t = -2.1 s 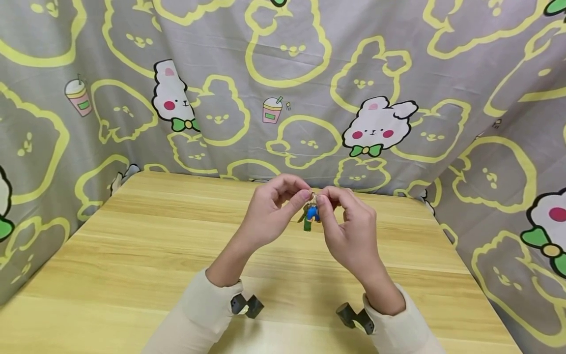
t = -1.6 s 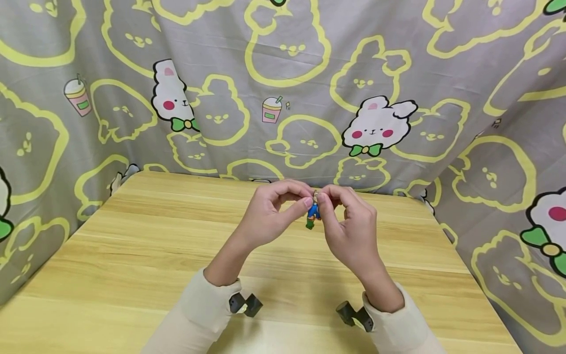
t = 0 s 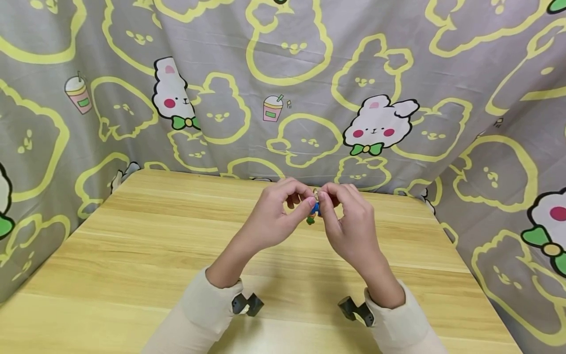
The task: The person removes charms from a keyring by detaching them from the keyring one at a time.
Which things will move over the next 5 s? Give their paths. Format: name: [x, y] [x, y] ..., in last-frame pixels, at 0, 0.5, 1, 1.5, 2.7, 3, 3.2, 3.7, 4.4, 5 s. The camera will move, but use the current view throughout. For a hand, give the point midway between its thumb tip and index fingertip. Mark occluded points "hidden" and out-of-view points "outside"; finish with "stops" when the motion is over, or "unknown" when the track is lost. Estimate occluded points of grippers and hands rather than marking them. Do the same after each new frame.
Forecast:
gold keyring with key and green charm: [314, 201] [314, 202] [315, 203] [318, 203] [317, 206] [314, 209] [315, 209] [309, 209] [303, 212] [301, 205]
blue elephant charm: [316, 208] [316, 209] [317, 213] [320, 214] [320, 218] [318, 221] [317, 221] [320, 224] [312, 231] [309, 215]
left hand: [315, 203] [315, 204] [315, 204] [318, 208] [317, 212] [314, 214] [313, 213] [309, 203] [307, 198] [303, 192]
right hand: [320, 196] [320, 196] [318, 199] [323, 199] [322, 203] [319, 205] [319, 205] [320, 210] [313, 219] [315, 206]

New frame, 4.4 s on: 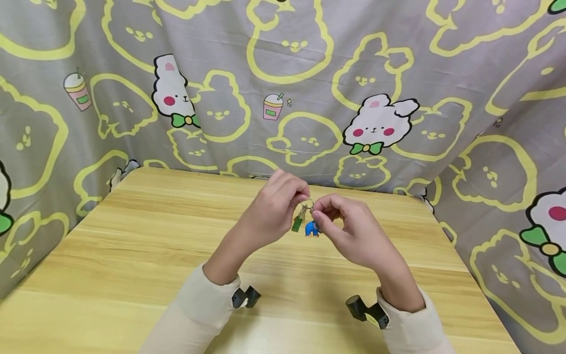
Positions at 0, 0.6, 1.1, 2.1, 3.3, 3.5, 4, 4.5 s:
gold keyring with key and green charm: [303, 210] [302, 204] [301, 203] [306, 203] stops
blue elephant charm: [312, 229] [309, 214] stops
right hand: [314, 218] [315, 204] [314, 202] [320, 200] [316, 197] stops

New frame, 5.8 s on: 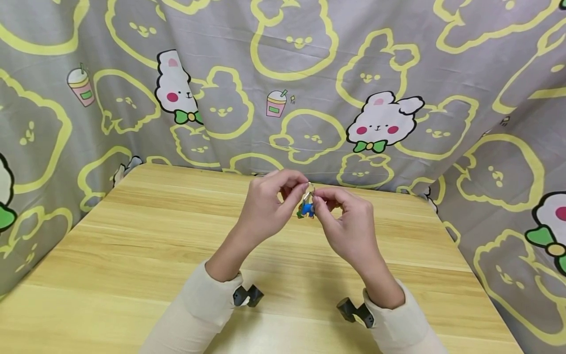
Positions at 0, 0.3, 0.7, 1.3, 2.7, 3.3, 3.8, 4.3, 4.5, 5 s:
blue elephant charm: [308, 209] [306, 210] [304, 211] [323, 214] [332, 236] stops
right hand: [314, 198] [312, 199] [312, 199] [325, 203] [334, 229] [340, 217] [331, 204] [327, 198] [326, 197] [320, 199]

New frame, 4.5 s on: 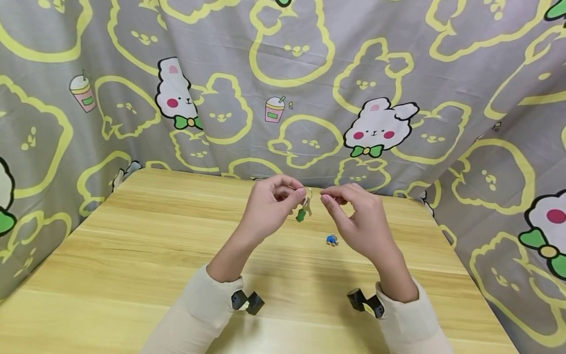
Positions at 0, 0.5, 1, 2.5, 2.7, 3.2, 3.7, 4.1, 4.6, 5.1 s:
right hand: [323, 200] [317, 202] [320, 204] [309, 211] [308, 212] [315, 213] [322, 210] [323, 200] stops

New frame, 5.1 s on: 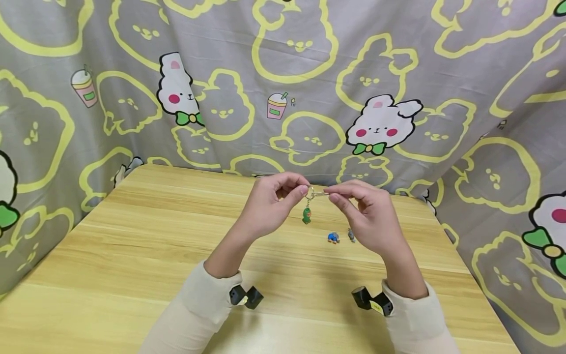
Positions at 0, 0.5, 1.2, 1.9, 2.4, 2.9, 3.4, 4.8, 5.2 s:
right hand: [329, 198] [331, 194] [320, 195] [319, 199] [317, 200] [314, 204] stops

